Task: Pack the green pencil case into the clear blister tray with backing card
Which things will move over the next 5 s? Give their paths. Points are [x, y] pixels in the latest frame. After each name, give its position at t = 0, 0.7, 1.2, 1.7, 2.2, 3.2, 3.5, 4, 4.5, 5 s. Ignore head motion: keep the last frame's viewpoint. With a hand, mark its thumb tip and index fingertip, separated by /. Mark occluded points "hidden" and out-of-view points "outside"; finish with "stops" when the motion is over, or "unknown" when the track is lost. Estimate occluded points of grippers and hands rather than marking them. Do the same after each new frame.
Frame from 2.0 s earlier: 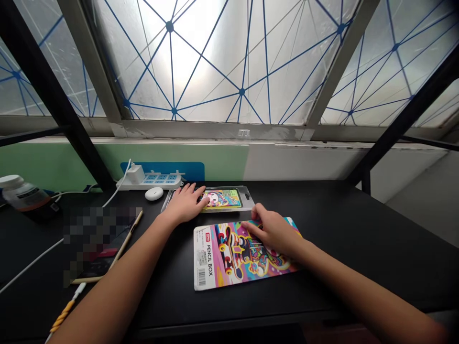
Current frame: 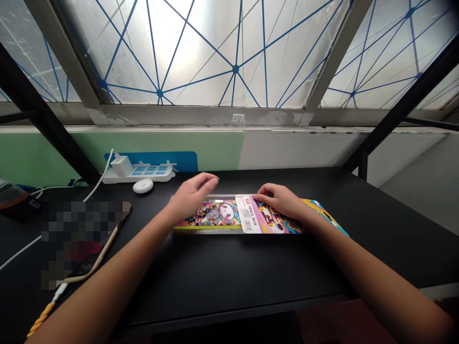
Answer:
green pencil case with cartoon lid: [217, 214] [199, 211] [209, 206] [220, 200] [216, 204] [222, 205] [215, 204] [204, 202] [192, 200] [200, 198]
clear plastic blister tray: [219, 215] [181, 215] [193, 207] [205, 199] [208, 207] [217, 208] [210, 208] [196, 207] [180, 206] [193, 203]
colorful printed backing card: [287, 215] [254, 213] [233, 212] [221, 205] [218, 219] [224, 197] [220, 200] [229, 198] [258, 200] [273, 203]
left hand: [217, 180]/[220, 181] [182, 164]/[199, 174] [219, 200]/[216, 190] [232, 211]/[223, 209] [219, 217]/[213, 190] [228, 214]/[216, 200] [224, 220]/[218, 182] [222, 216]/[213, 182] [225, 196]/[218, 174] [218, 202]/[213, 184]
right hand: [253, 196]/[259, 200] [227, 206]/[230, 196] [238, 210]/[236, 195] [250, 209]/[243, 208] [240, 218]/[235, 207] [234, 211]/[227, 201] [217, 226]/[208, 203] [236, 232]/[222, 203] [244, 218]/[237, 191] [239, 214]/[225, 194]

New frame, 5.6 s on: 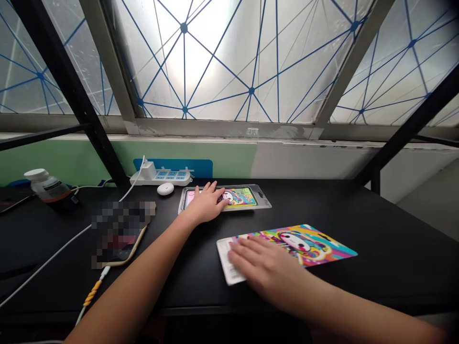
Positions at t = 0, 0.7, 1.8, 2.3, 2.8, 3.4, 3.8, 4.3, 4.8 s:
green pencil case with cartoon lid: [222, 198] [231, 203] [254, 225] [249, 245] [252, 242] [250, 237] [246, 237] [249, 241] [251, 237]
colorful printed backing card: [285, 251] [199, 234] stops
left hand: [229, 201]/[225, 190] [227, 191]/[228, 189] [220, 232]/[231, 222] [213, 262]/[208, 225] [214, 259]/[201, 223] [211, 249]/[205, 232] [210, 255]/[205, 219] [207, 248]/[203, 224] [196, 242]/[202, 223]
right hand: [243, 268]/[226, 255] [239, 205]/[241, 209] [283, 232]/[274, 222] [283, 265]/[270, 237] [285, 233]/[277, 227] [274, 229]/[270, 226] [242, 226]/[244, 227] [289, 312]/[272, 272] [288, 245]/[287, 218]

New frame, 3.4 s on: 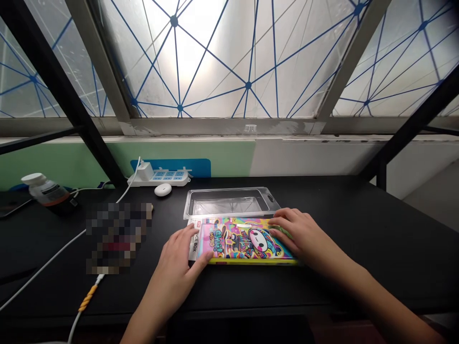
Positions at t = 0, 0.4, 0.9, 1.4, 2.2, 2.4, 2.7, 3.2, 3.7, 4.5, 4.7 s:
green pencil case with cartoon lid: [245, 240] [241, 240] [244, 245] [246, 241] [233, 203] [234, 201] [231, 200] [218, 196] [210, 205] [216, 207] [216, 207]
clear plastic blister tray: [232, 203] [232, 203] [232, 203] [232, 203] [232, 203] [232, 203] [232, 201] [219, 198] [213, 206] [216, 209] [216, 208]
colorful printed backing card: [194, 239] [194, 239] [194, 239] [194, 239] [194, 239] [194, 239] [242, 239] [250, 255] [286, 213] [301, 210] [296, 210]
left hand: [207, 251]/[201, 234] [206, 257]/[201, 220] [202, 251]/[200, 225] [191, 246]/[198, 224] [212, 210]/[202, 198] [224, 206]/[213, 191] [239, 200]/[229, 186] [226, 197]/[223, 187] [233, 201]/[226, 199] [234, 204]/[229, 200] [234, 205]/[228, 202]
right hand: [272, 230]/[268, 227] [239, 228]/[241, 228] [286, 318]/[268, 276] [287, 246]/[286, 219] [254, 214]/[250, 197] [254, 219]/[249, 206] [246, 269]/[237, 226] [248, 235]/[260, 233] [274, 196]/[286, 204] [278, 198]/[280, 199] [273, 198]/[276, 199]

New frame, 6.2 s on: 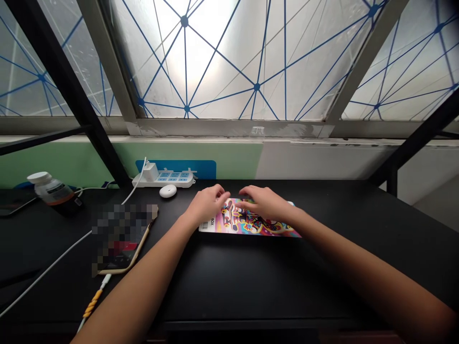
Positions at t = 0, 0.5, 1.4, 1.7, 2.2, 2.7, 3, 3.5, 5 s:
green pencil case with cartoon lid: [244, 205] [252, 192] [243, 212] [248, 208] [248, 212] [236, 210] [229, 208] [219, 206] [240, 204]
clear plastic blister tray: hidden hidden [243, 213] [248, 209] [248, 210] [217, 206] [200, 204] [219, 207] [240, 202]
colorful printed backing card: [250, 218] [257, 208] [245, 225] [250, 217] [253, 205] [243, 208] [258, 209] [284, 210] [260, 237]
left hand: [231, 192]/[225, 197] [241, 198]/[230, 194] [254, 222]/[239, 204] [251, 215]/[241, 188] [249, 224]/[239, 212] [246, 231]/[237, 194] [246, 230]/[235, 194] [242, 210]/[233, 191] [230, 200]/[226, 195]
right hand: [237, 204]/[239, 197] [272, 204]/[282, 197] [259, 230]/[253, 199] [260, 232]/[259, 199] [258, 218]/[253, 210] [242, 239]/[232, 211] [274, 241]/[258, 211] [247, 237]/[237, 207] [258, 205]/[256, 195]

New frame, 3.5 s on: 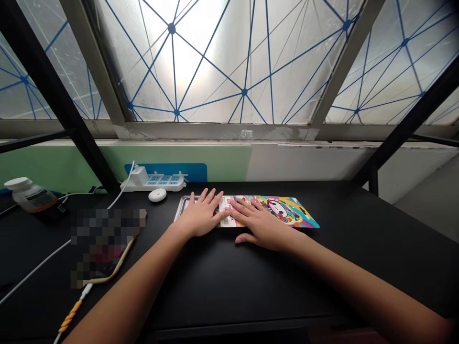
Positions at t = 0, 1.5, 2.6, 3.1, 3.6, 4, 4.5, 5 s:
green pencil case with cartoon lid: [208, 209] [230, 207] [235, 248] [246, 255] [246, 248] [241, 245] [237, 244] [233, 252]
clear plastic blister tray: [208, 210] [229, 204] stops
colorful printed backing card: [267, 211] [240, 239] stops
left hand: [231, 212]/[223, 193] [219, 203]/[216, 198] [209, 268]/[205, 238] [209, 273]/[194, 220] [204, 251]/[198, 243] [206, 251]/[196, 241] [206, 264]/[191, 218] [176, 239]/[193, 226]
right hand: [235, 239]/[225, 209] [247, 207]/[246, 197] [279, 265]/[267, 253] [278, 225]/[273, 227] [288, 261]/[276, 235] [273, 232]/[274, 231] [226, 232]/[227, 230] [239, 256]/[233, 243]

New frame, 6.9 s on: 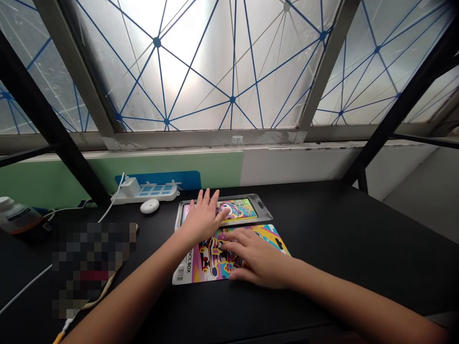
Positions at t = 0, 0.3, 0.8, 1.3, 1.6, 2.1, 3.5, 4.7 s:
green pencil case with cartoon lid: [222, 211] [209, 209] [207, 210] [204, 221] [208, 224] [208, 227] [213, 233] [226, 222]
clear plastic blister tray: [224, 212] [210, 210] [208, 211] [205, 222] [209, 226] [209, 228] [212, 236] [227, 222]
colorful printed backing card: [231, 253] [237, 250] [261, 256] [284, 228] [294, 233] [298, 229] [269, 231] [232, 232]
left hand: [228, 208]/[217, 191] [217, 209]/[209, 195] [214, 211]/[209, 198] [229, 222]/[222, 205] [234, 227]/[226, 202] [234, 227]/[227, 207] [186, 185]/[206, 193] [227, 208]/[218, 213]
right hand: [231, 276]/[222, 249] [231, 272]/[225, 235] [249, 223]/[257, 225] [267, 210]/[272, 217] [258, 217]/[263, 219] [265, 212]/[271, 214] [234, 226]/[237, 215] [237, 234]/[231, 233]

